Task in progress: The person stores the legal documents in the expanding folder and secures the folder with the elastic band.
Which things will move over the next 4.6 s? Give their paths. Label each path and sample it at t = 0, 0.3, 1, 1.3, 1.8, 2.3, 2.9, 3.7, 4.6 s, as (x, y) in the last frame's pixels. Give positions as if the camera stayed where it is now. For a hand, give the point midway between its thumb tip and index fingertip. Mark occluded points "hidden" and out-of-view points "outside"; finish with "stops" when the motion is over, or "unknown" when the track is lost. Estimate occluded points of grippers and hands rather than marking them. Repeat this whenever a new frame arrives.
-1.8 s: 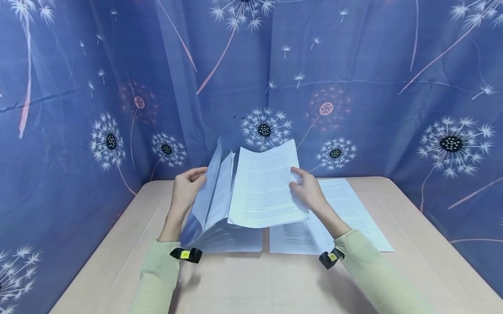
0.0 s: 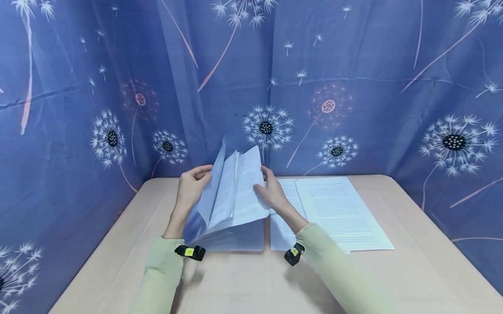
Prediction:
right hand: (261, 175) (258, 178) (244, 185) (243, 184) (241, 191) (252, 188) (281, 188) (317, 189) (346, 198)

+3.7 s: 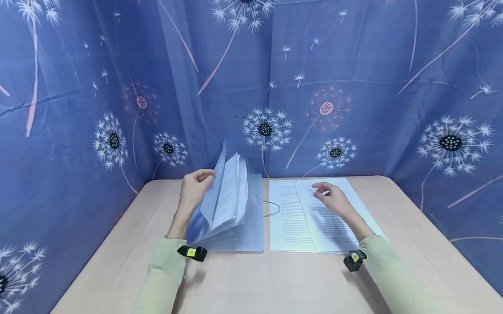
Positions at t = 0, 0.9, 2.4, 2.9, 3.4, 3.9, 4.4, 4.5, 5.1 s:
stack of printed documents: (336, 214) (336, 214) (335, 212) (332, 212) (333, 211) (334, 206) (336, 197) (336, 195) (328, 188)
right hand: (316, 189) (344, 198) (361, 204) (362, 205) (359, 212) (357, 198) (360, 190) (361, 189) (354, 184)

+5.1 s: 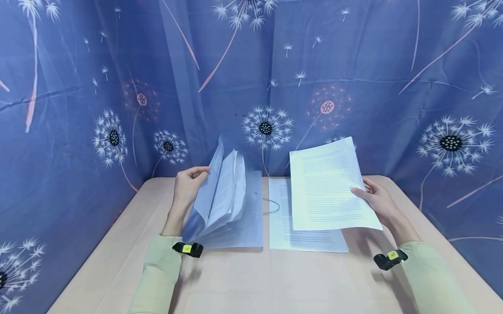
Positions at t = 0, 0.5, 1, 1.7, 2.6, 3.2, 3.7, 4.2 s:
stack of printed documents: (329, 188) (313, 182) (296, 180) (282, 181) (286, 186) (274, 184) (263, 185) (256, 189)
right hand: (354, 183) (338, 177) (322, 175) (307, 178) (311, 183) (301, 180) (287, 181) (273, 182)

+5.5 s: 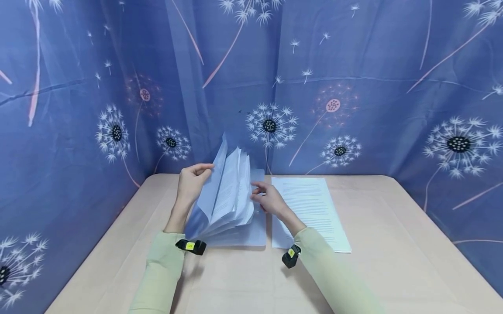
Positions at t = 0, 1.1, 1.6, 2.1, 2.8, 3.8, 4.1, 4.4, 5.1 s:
stack of printed documents: (307, 212) (307, 212) (307, 212) (307, 212) (307, 212) (312, 218) (312, 217) (317, 214) (315, 197)
left hand: (214, 168) (215, 168) (215, 168) (212, 168) (213, 169) (217, 178) (210, 172) (205, 168) (205, 167)
right hand: (253, 189) (274, 190) (300, 188) (317, 193) (333, 201) (332, 205) (333, 205) (336, 199) (340, 185)

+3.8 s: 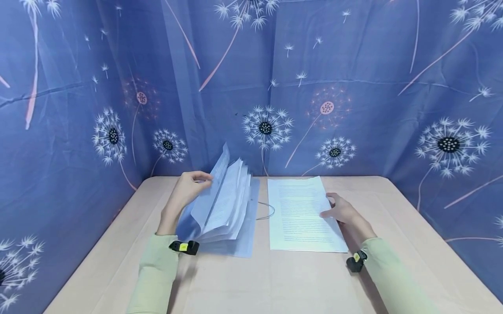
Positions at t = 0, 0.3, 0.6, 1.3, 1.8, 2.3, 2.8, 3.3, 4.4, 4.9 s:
stack of printed documents: (303, 213) (303, 212) (307, 209) (306, 191) (291, 189) (279, 190) (271, 188) (265, 188) (254, 192) (251, 194)
left hand: (214, 179) (207, 173) (201, 169) (202, 169) (202, 169) (202, 169) (203, 169) (204, 170) stops
right hand: (327, 205) (329, 205) (331, 200) (335, 185) (320, 183) (308, 183) (299, 182) (293, 183) (269, 188) (262, 189)

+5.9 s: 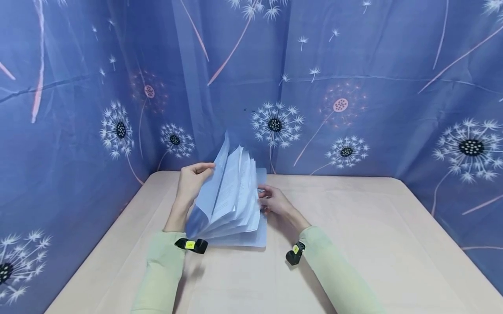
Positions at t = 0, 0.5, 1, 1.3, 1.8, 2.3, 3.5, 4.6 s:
left hand: (216, 167) (222, 168) (236, 174) (246, 183) (256, 195) (263, 210) (254, 213) (253, 212)
right hand: (260, 193) (259, 196) (274, 194) (281, 195) (286, 198) (291, 203) (281, 202) (259, 203)

